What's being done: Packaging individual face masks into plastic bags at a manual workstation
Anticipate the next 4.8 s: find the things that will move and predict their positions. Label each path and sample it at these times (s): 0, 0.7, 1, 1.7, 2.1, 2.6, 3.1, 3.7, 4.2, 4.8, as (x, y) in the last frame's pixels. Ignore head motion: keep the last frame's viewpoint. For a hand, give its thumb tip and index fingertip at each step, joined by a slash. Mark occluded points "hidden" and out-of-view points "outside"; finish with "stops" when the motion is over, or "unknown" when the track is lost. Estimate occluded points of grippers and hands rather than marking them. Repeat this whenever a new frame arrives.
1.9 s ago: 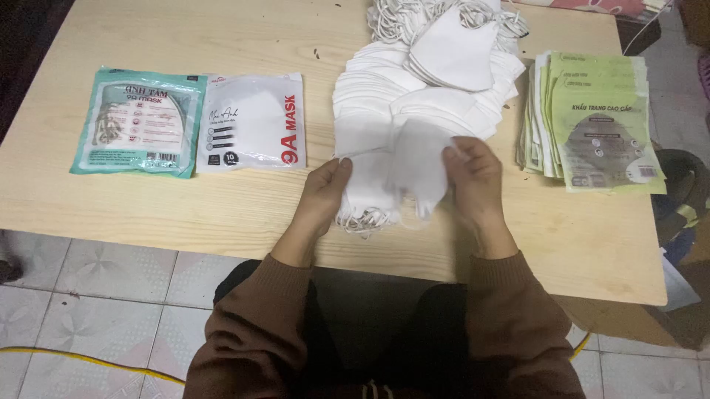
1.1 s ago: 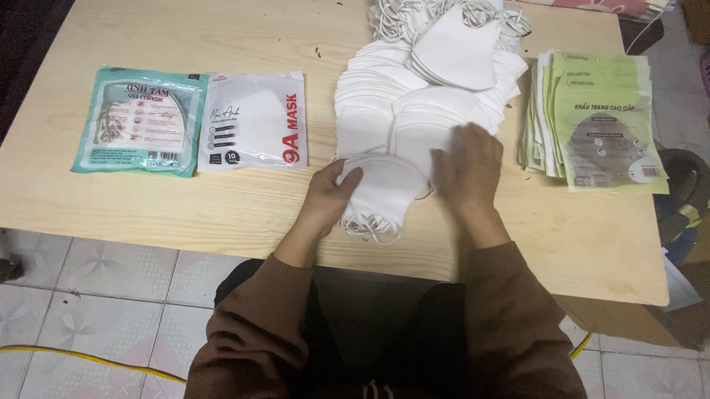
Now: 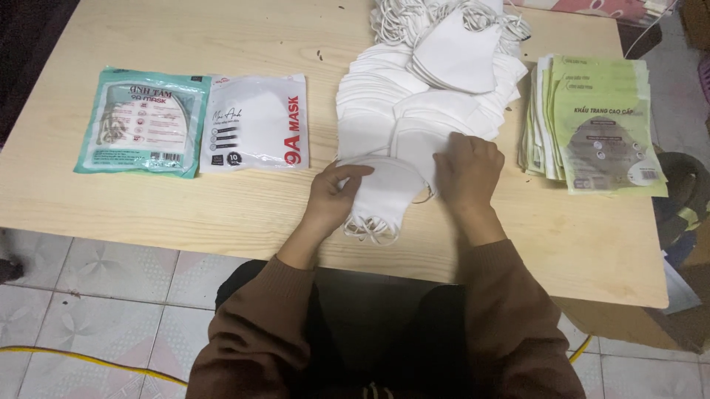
white face mask: (426, 147) (418, 167) (391, 194) (390, 197) (385, 196) hidden hidden hidden hidden hidden
white face mask: hidden hidden hidden (424, 144) (444, 133) (387, 188) (386, 192) (387, 191) (383, 189) hidden
white face mask: hidden hidden hidden hidden hidden hidden hidden (426, 144) (446, 142) (392, 193)
left hand: (357, 176)/(371, 169) (355, 168)/(362, 163) (354, 159)/(368, 163) (364, 172)/(369, 170) (362, 170)/(365, 166) (346, 165)/(360, 162) (360, 170)/(369, 161) (357, 167)/(364, 164) (356, 168)/(365, 161) (366, 172)/(374, 166)
right hand: (443, 156)/(455, 138) (452, 150)/(457, 143) (411, 172)/(413, 165) (443, 158)/(458, 141) (479, 141)/(485, 143) (412, 177)/(413, 172) (408, 179)/(408, 174) (444, 158)/(460, 132) (476, 140)/(486, 138) (403, 178)/(405, 173)

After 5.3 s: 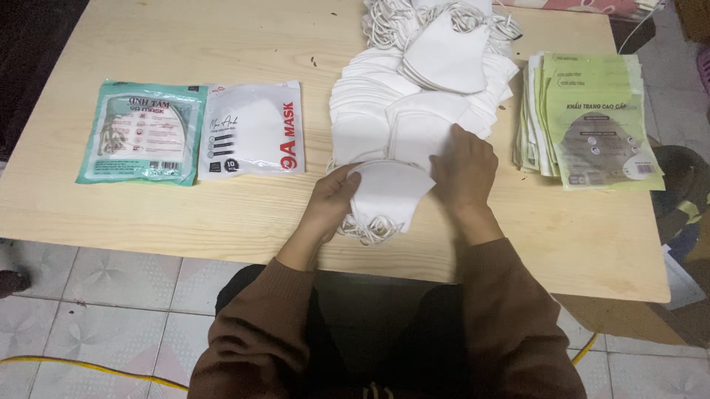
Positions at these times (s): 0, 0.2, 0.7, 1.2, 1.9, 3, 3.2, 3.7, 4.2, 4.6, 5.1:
white face mask: (422, 139) (422, 139) (424, 142) (414, 171) (388, 194) hidden hidden hidden hidden hidden hidden
white face mask: hidden hidden hidden hidden (422, 136) (417, 164) (395, 193) stops
right hand: (438, 156)/(456, 126) (438, 160)/(458, 128) (443, 153)/(452, 137) (439, 155)/(442, 148) (428, 154)/(432, 147) (444, 152)/(448, 145) (421, 173)/(422, 168) (426, 158)/(426, 155) (437, 157)/(453, 127) (438, 154)/(445, 140) (444, 153)/(452, 131)

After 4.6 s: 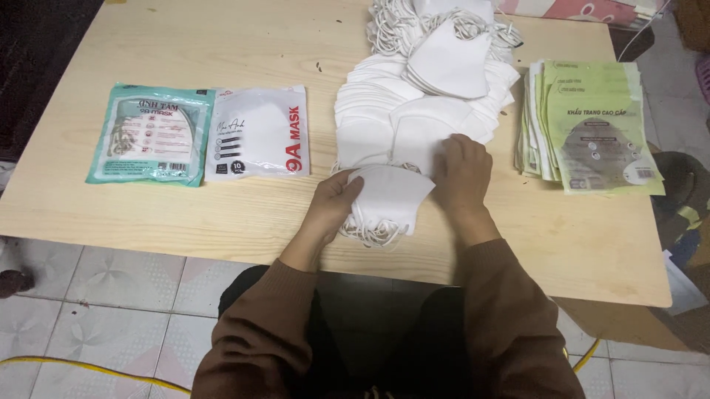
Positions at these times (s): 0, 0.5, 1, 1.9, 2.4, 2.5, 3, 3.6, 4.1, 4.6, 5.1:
white face mask: (423, 142) (425, 144) (440, 152) (392, 198) (392, 197) (392, 196) hidden hidden hidden hidden hidden
white face mask: hidden hidden hidden (423, 141) (430, 145) (448, 138) (391, 187) (392, 195) (390, 194) hidden hidden
white face mask: hidden hidden hidden hidden hidden hidden hidden (427, 135) (446, 134) (392, 185) (389, 192)
right hand: (440, 158)/(447, 144) (445, 156)/(454, 135) (462, 150)/(463, 147) (442, 159)/(460, 137) (452, 149)/(458, 145) (471, 141)/(483, 140) (409, 175)/(412, 169) (441, 161)/(461, 131) (481, 140)/(487, 140) (421, 172)/(419, 167) (416, 178)/(416, 171)

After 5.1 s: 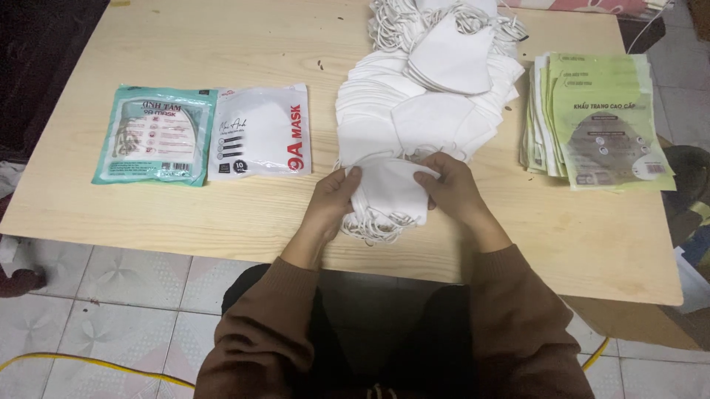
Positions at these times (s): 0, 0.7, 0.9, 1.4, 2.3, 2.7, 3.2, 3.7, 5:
stack of white face masks: (385, 199) (321, 146) (324, 147) (338, 158) (377, 194) stops
white face mask: hidden hidden hidden hidden (433, 146) (433, 146) (433, 151) (393, 192) (387, 192)
left hand: (357, 171)/(364, 170) (299, 146)/(299, 132) (300, 146)/(299, 133) (311, 153)/(307, 140) (353, 176)/(354, 161) (355, 176)/(355, 161) (355, 178)/(353, 163) (356, 173)/(358, 165) (358, 178)/(360, 167)
right hand: (419, 175)/(418, 168) (386, 187)/(394, 166) (383, 195)/(392, 164) (384, 188)/(388, 161) (467, 138)/(471, 135) (461, 145)/(471, 125) (457, 143)/(460, 141) (408, 174)/(412, 164) (463, 144)/(464, 139)

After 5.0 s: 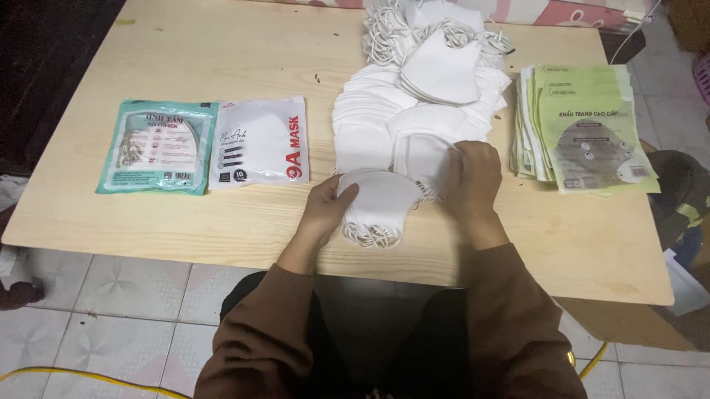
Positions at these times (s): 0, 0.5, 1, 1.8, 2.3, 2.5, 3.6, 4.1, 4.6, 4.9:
stack of white face masks: (377, 206) (377, 204) (355, 190) (364, 185) (363, 189) (362, 196) (378, 209) (367, 209) (356, 216) (358, 219)
white face mask: (428, 158) (383, 199) hidden hidden hidden hidden hidden hidden hidden hidden
left hand: (355, 186)/(357, 176) (351, 177)/(357, 176) (329, 175)/(321, 161) (318, 164)/(337, 173) (315, 169)/(338, 166) (326, 168)/(344, 172) (368, 196)/(370, 180) (327, 161)/(359, 155) (335, 159)/(357, 169) (342, 158)/(361, 169)
right hand: (456, 152)/(457, 148) (401, 182)/(402, 174) (390, 201)/(375, 169) (369, 216)/(378, 190) (361, 218)/(372, 188) (363, 223)/(369, 191) (386, 206)/(386, 180) (366, 213)/(375, 193) (371, 231)/(367, 205) (373, 227)/(371, 204)

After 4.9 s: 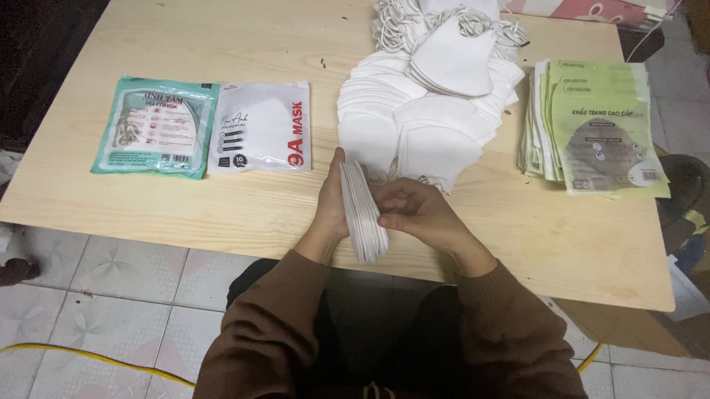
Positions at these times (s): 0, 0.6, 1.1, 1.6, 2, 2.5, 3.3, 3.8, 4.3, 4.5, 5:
right hand: (379, 220)/(377, 196) (372, 221)/(369, 200) (379, 213)/(373, 188) (371, 223)/(368, 199) (381, 206)/(371, 184) (376, 213)/(372, 186) (374, 215)/(371, 187) (375, 216)/(373, 186) (381, 207)/(368, 189) (372, 219)/(369, 190) (379, 209)/(371, 176)

